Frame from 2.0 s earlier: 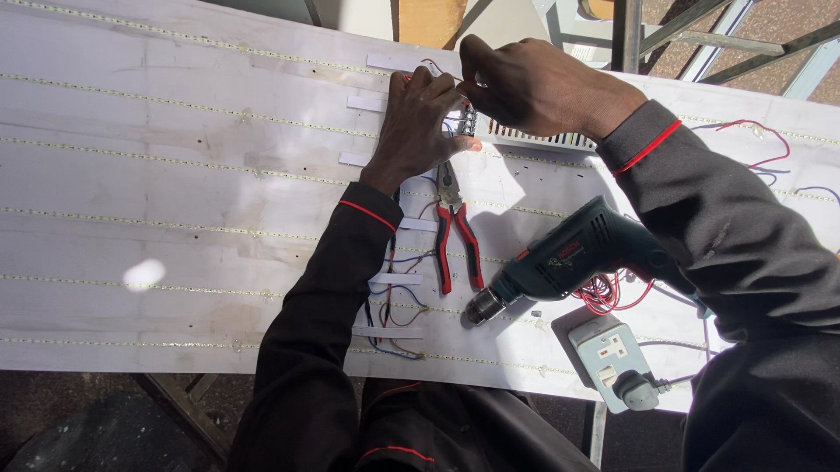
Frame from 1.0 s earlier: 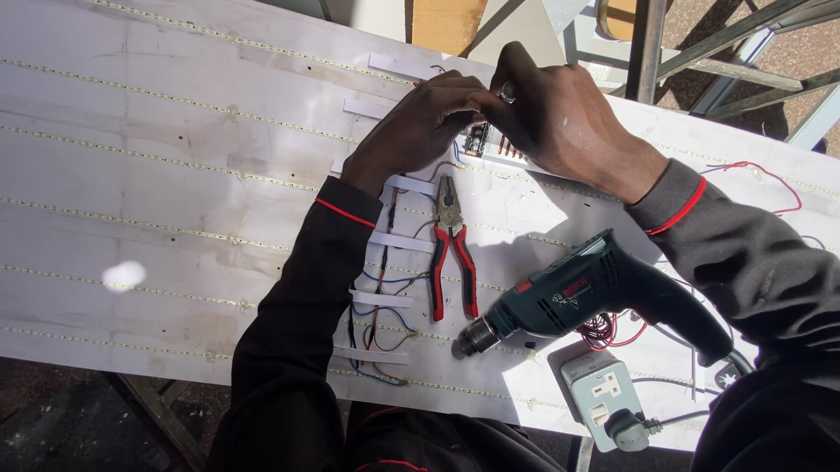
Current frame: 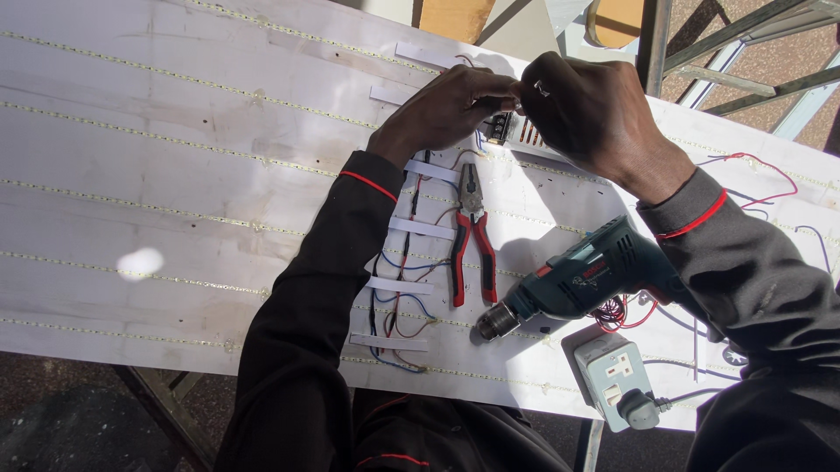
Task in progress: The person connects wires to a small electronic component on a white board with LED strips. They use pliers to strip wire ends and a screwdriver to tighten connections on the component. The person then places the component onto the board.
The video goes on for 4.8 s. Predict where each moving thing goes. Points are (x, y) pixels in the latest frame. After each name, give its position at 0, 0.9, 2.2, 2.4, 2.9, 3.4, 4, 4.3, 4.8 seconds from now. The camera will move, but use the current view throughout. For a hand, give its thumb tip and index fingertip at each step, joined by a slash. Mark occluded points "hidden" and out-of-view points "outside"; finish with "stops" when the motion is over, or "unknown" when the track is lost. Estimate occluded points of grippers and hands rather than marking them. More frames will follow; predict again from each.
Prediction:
clear-handled tester screwdriver: (533, 92) (532, 92) (552, 89) (545, 93) (535, 96) (536, 93) (549, 89) (542, 97) (537, 85)
left hand: (516, 112)/(534, 108) (516, 112)/(537, 104) (498, 98)/(520, 92) (488, 103)/(528, 96) (515, 111)/(525, 112) (517, 111)/(519, 115) (517, 111)/(517, 114) (519, 112)/(523, 113) (518, 171)/(515, 114)
right hand: (521, 96)/(540, 99) (512, 100)/(534, 97) (565, 64)/(578, 81) (550, 83)/(562, 88) (531, 94)/(545, 98) (533, 95)/(546, 96) (533, 95)/(576, 103) (537, 80)/(586, 125) (524, 79)/(564, 117)

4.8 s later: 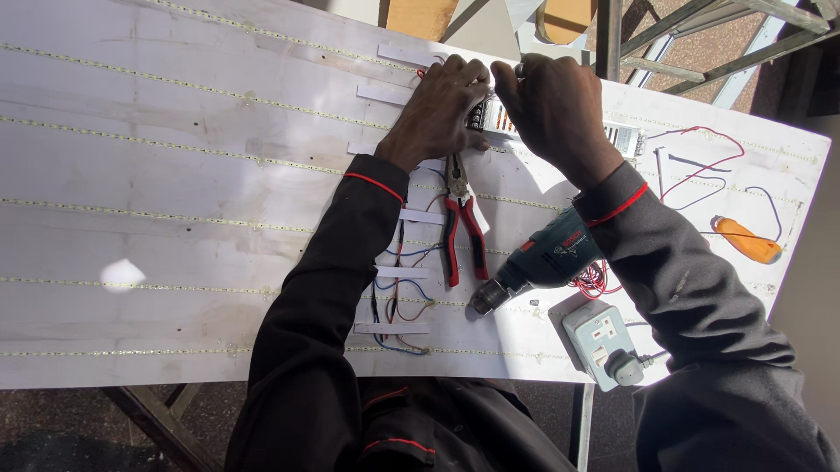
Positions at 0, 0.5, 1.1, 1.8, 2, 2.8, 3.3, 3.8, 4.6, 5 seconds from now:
clear-handled tester screwdriver: (509, 76) (513, 81) (510, 82) (522, 82) (526, 78) (523, 92) (514, 95) (510, 97) (513, 98) (519, 96)
left hand: (496, 158)/(490, 105) (487, 150)/(483, 113) (490, 154)/(475, 119) (461, 108)/(475, 87) (452, 91)/(449, 101) (462, 103)/(452, 112) stops
right hand: (497, 71)/(535, 105) (511, 72)/(545, 104) (503, 81)/(540, 100) (521, 94)/(521, 89) (524, 91)/(517, 70) (516, 115)/(503, 100) (528, 103)/(517, 87) (524, 103)/(514, 90) (522, 105)/(513, 93) (522, 109)/(504, 104)

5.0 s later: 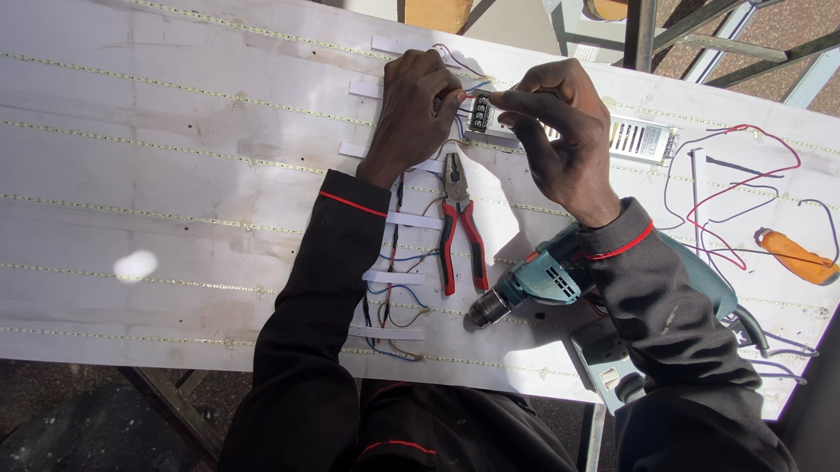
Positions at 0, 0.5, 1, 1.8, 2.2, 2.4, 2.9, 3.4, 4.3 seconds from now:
clear-handled tester screwdriver: (512, 94) (507, 94) (509, 89) (496, 81) (489, 85) (488, 86) (504, 77) hidden hidden
left hand: (464, 101)/(457, 105) (463, 99)/(458, 105) (468, 102)/(463, 105) (476, 93)/(470, 107) (481, 101)/(478, 105) (474, 120)/(482, 91) (431, 147)/(442, 121) (499, 146)/(518, 52) (502, 144)/(491, 106)
right hand: (516, 109)/(496, 104) (532, 103)/(510, 87) (529, 96)/(516, 83) (504, 94)/(498, 77) (498, 88)/(489, 76) (502, 83)/(498, 78) (526, 78)/(551, 92) (518, 92)/(508, 88) (522, 93)/(493, 97)

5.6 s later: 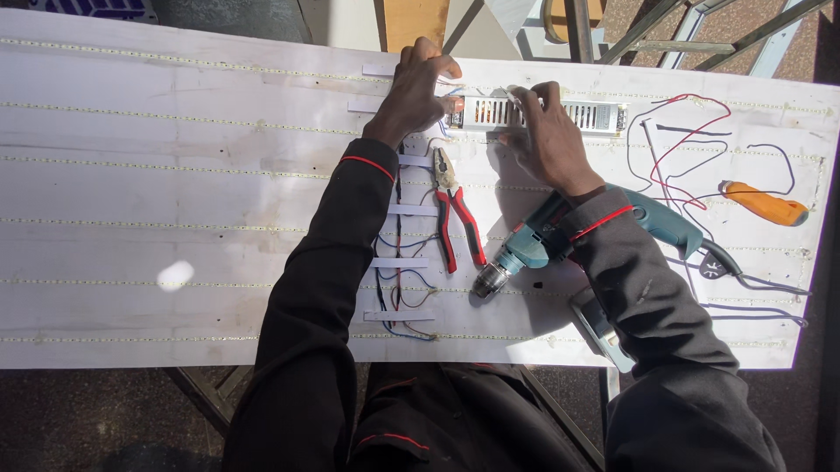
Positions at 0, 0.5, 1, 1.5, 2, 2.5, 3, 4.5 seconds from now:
clear-handled tester screwdriver: (512, 101) (513, 92) (513, 92) (511, 94) (509, 94) (510, 93) (506, 93) (589, 272)
silver slotted LED power supply: (537, 115) (535, 116) (535, 117) (532, 117) (531, 118) (532, 118) (530, 117) (547, 134)
left hand: (468, 111)/(465, 81) (416, 68)/(414, 71) (410, 97)/(395, 62) (420, 102)/(395, 63) (428, 114)/(402, 67) (443, 106)/(414, 72) (436, 120)/(419, 64) (351, 241)/(350, 219)
right hand: (505, 146)/(516, 98) (503, 140)/(516, 103) (505, 139)/(514, 107) (500, 142)/(513, 108) (498, 142)/(511, 108) (497, 141)/(510, 104) (494, 139)/(507, 104) (577, 290)/(579, 266)

